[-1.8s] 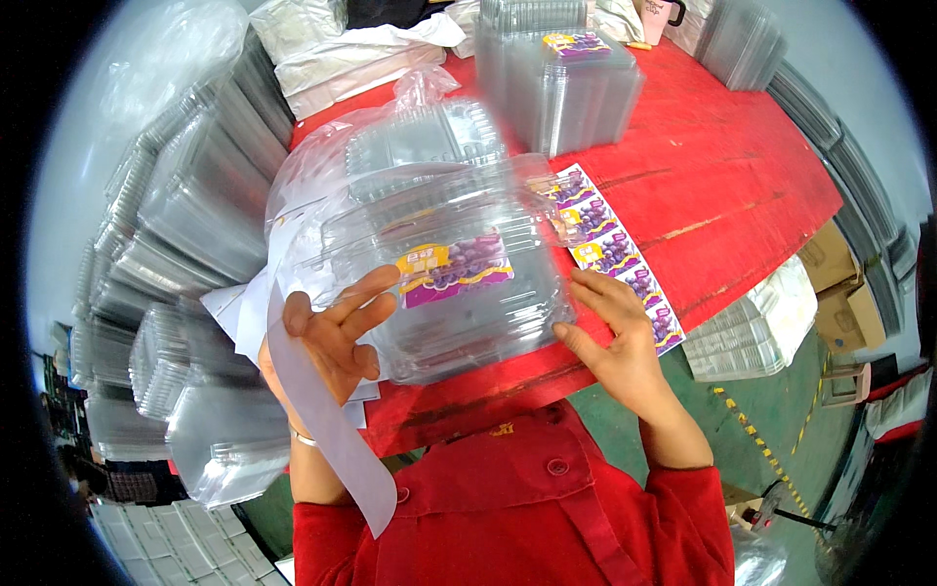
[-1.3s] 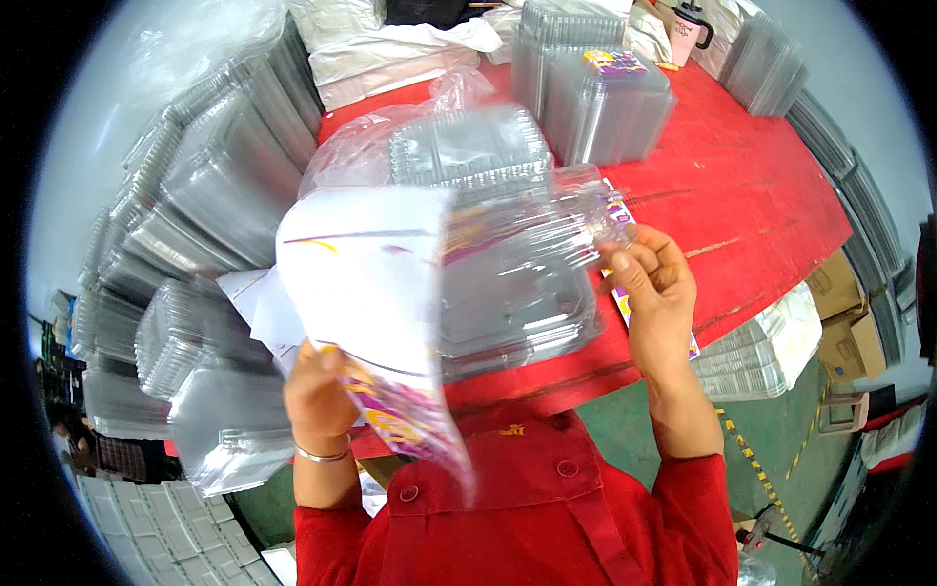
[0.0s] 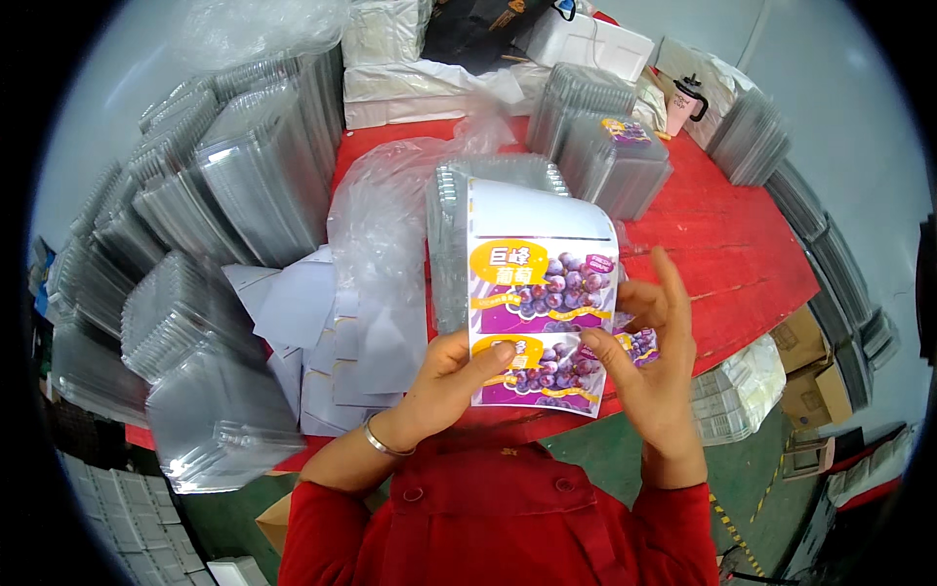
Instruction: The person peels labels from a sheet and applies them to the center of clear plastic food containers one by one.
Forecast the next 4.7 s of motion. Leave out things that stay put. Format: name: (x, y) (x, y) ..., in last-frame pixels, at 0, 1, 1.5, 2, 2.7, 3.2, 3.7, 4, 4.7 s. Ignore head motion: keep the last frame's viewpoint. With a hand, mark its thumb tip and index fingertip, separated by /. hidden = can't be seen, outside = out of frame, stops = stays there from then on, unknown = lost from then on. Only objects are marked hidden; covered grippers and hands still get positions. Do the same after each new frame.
grape label backing sheet: (542, 278) (546, 261) (542, 263) (548, 281) (411, 232) (414, 211) (425, 197) (420, 199) (426, 214)
stack of labeled clear containers: (454, 220) (454, 220) (454, 220) (454, 220) (523, 252) (521, 250) (526, 239) (522, 240) (516, 245)
grape label sticker: (542, 283) (541, 292) (542, 289) (655, 241) (607, 363) (531, 309) (527, 306) (521, 308) (510, 313)
grape label sticker: (539, 369) (551, 367) (557, 366) (554, 373) hidden hidden hidden hidden hidden
left hand: (506, 352)/(524, 339) (523, 362)/(535, 346) (524, 354)/(534, 345) (518, 354)/(532, 345) (407, 262)/(406, 309) (407, 256)/(402, 299) (401, 264)/(401, 296) (407, 264)/(397, 305) (407, 275)/(416, 318)
right hand: (598, 330)/(652, 250) (541, 366)/(526, 343) (561, 322)/(566, 309) (722, 193)/(695, 210) (596, 412)/(619, 393) (504, 338)/(527, 329) (494, 334)/(517, 322) (491, 339)/(510, 327) (493, 352)/(520, 305)

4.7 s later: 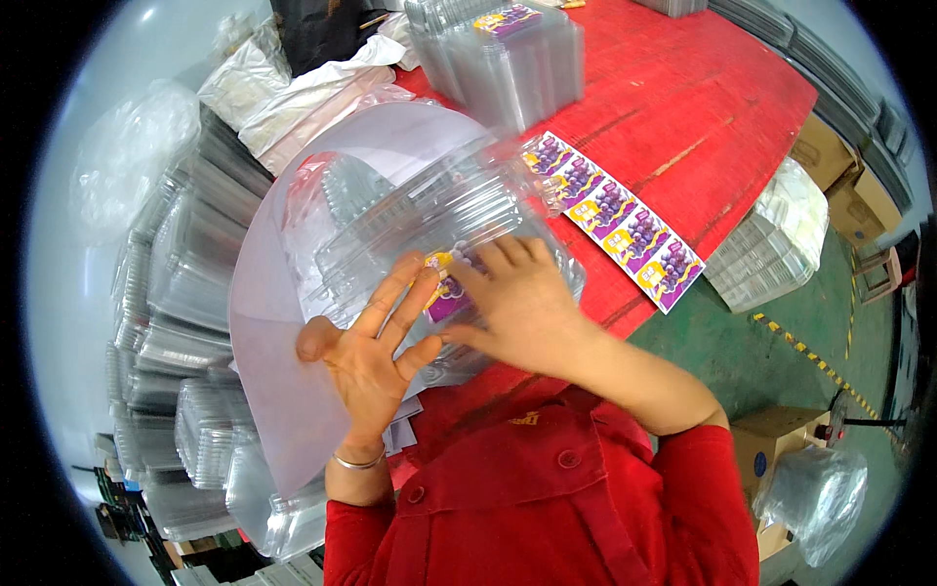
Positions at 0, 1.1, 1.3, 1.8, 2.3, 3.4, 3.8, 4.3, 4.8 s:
grape label backing sheet: (263, 271) (273, 279) (271, 281) (449, 268) (446, 256) (483, 204) (486, 201) (497, 197) (468, 203)
stack of labeled clear containers: (417, 212) (421, 218) (425, 229) (411, 180) (352, 262) stops
grape label sticker: (460, 278) (456, 265) (446, 257) hidden hidden hidden hidden hidden hidden
grape label sticker: hidden hidden hidden (497, 390) (488, 354) (516, 298) (521, 293) (526, 288) (497, 286)
left hand: (287, 329)/(301, 369) (296, 338)/(314, 384) (296, 339)/(315, 382) (449, 400)/(468, 383) (451, 367)/(466, 343) (463, 373)/(469, 354) (469, 372)/(470, 356) (467, 366)/(471, 347) (471, 363)/(477, 344)
right hand: (457, 329)/(465, 266) (574, 304)/(579, 258) (572, 294)/(573, 250) (578, 225)/(574, 180) (531, 311)/(548, 195) (554, 259)/(553, 194) (561, 254)/(549, 224) (561, 297)/(557, 262) (502, 365)/(475, 339)

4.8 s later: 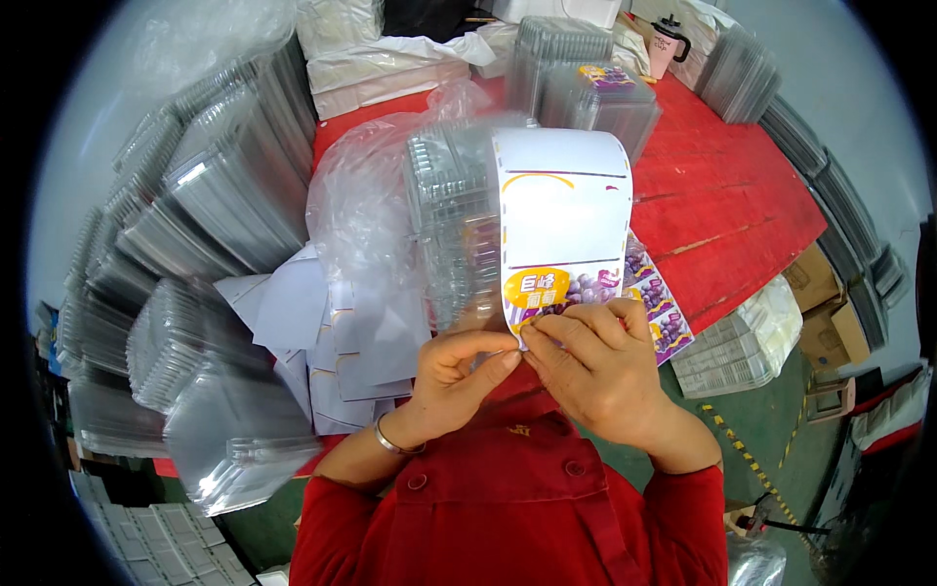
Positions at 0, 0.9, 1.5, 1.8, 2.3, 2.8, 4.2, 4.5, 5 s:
grape label backing sheet: (565, 220) (565, 219) (556, 216) (549, 223) (532, 235) (490, 208) (453, 174) (465, 187) (468, 228)
stack of labeled clear containers: (460, 227) (460, 227) (460, 227) (460, 227) (460, 227) (589, 218) (558, 212) (569, 216) (573, 242)
grape label sticker: (564, 296) (562, 295) (560, 289) (555, 299) (659, 257) (809, 319) (526, 268) stops
left hand: (512, 358)/(523, 342) (517, 358)/(525, 347) (510, 355)/(517, 338) (523, 355)/(522, 352) (517, 353)/(521, 343) (442, 290)/(477, 264) (392, 244)/(464, 212) (407, 268)/(466, 215) (407, 310)/(448, 267)
right hand: (547, 365)/(539, 334) (548, 363)/(544, 337) (567, 332)/(569, 317) (575, 333)/(578, 320) (734, 227)/(705, 230) (808, 358)/(799, 320) (484, 306)/(506, 290) (479, 322)/(504, 297) (561, 327)/(560, 284)

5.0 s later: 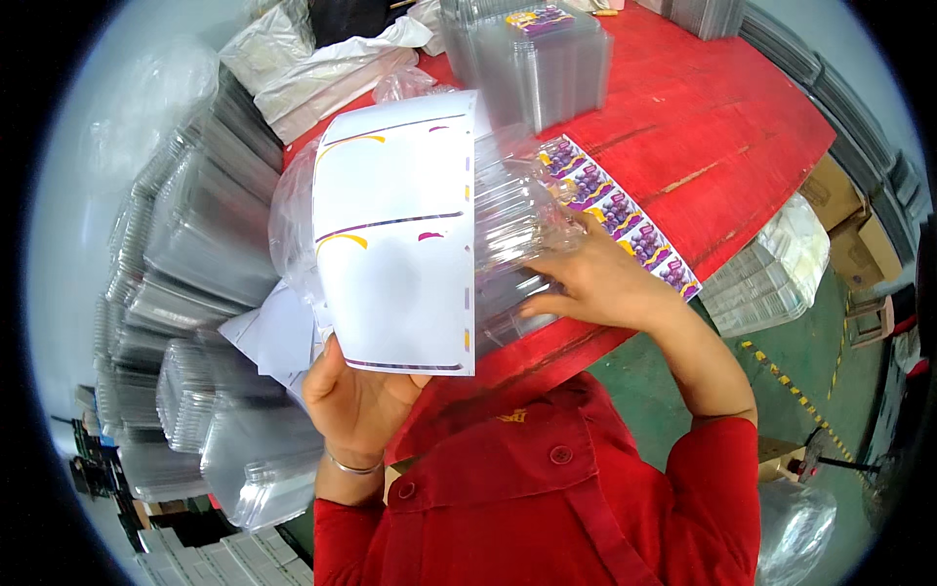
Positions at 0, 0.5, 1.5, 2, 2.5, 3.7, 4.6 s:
grape label backing sheet: (398, 227) (391, 247) (386, 242) (397, 293) (310, 259) (347, 350) (347, 350)
stack of labeled clear containers: (512, 212) (502, 201) (501, 201) (516, 208) (443, 234) (433, 212) (364, 148)
left hand: (332, 332)/(383, 273) (321, 345)/(374, 295) (317, 340)/(372, 292) (288, 418)/(311, 371) (334, 318)/(359, 286) (507, 239)/(495, 190) (552, 368)/(533, 301)
right hand: (526, 307)/(518, 259) (545, 285)/(552, 236) (565, 305)/(581, 255) (591, 261)/(580, 238) (552, 192)/(544, 210) (531, 212)/(539, 219) (517, 40)/(509, 30)

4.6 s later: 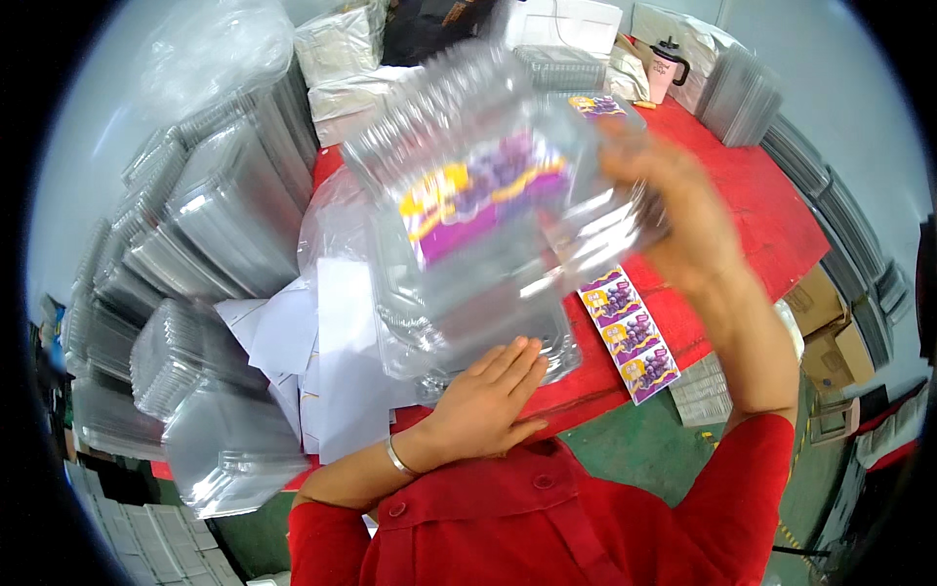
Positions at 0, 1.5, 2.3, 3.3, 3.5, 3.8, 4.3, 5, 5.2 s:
grape label backing sheet: (624, 322) (624, 322) (624, 322) (605, 391) (607, 402) (608, 393) (576, 396) (558, 412) (550, 410)
stack of labeled clear containers: (490, 205) (582, 88) (587, 99) stops
grape label sticker: (581, 239) (581, 239) (581, 239) (626, 348) (624, 359) (620, 359) (584, 388) (558, 389) (552, 395)
left hand: (546, 422)/(544, 362) (521, 394)/(537, 373) (528, 398)/(536, 380) (591, 366)/(601, 361) (587, 371)/(602, 381) (587, 408)/(601, 399) (583, 433)/(592, 421) (559, 426)/(566, 411) (560, 432)/(563, 421)
right hand: (616, 153)/(598, 131) (642, 100)/(642, 113) (601, 255)/(617, 231) (652, 356)/(647, 332) (662, 348)/(647, 340) (664, 358)/(644, 357) (595, 433)/(592, 412) (576, 425)/(576, 403) (569, 433)/(561, 408)

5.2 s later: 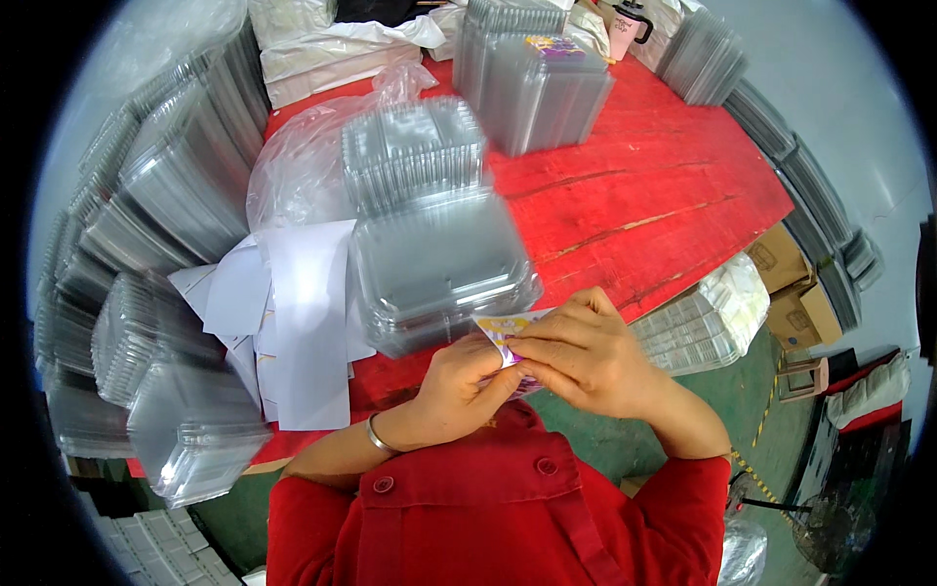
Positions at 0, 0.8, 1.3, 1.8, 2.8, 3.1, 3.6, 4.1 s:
grape label backing sheet: (509, 349) (521, 331) (526, 338) (458, 345) (335, 342) (333, 343) (338, 354) (386, 326)
grape label sticker: (509, 331) (526, 308) (554, 310) (633, 225) (450, 251) stops
left hand: (522, 371)/(525, 359) (515, 366)/(515, 357) (504, 372)/(504, 362) (426, 386)/(430, 373) (296, 368)/(300, 352) (296, 373)/(298, 356) (303, 381)/(303, 364) (333, 324)/(346, 292)
right hand: (532, 371)/(520, 342) (537, 351)/(538, 338) (602, 263)/(589, 262) (696, 242)/(665, 225) (423, 290)/(427, 270) (423, 293)/(428, 274) (412, 310)/(424, 276) (508, 307)/(543, 247)

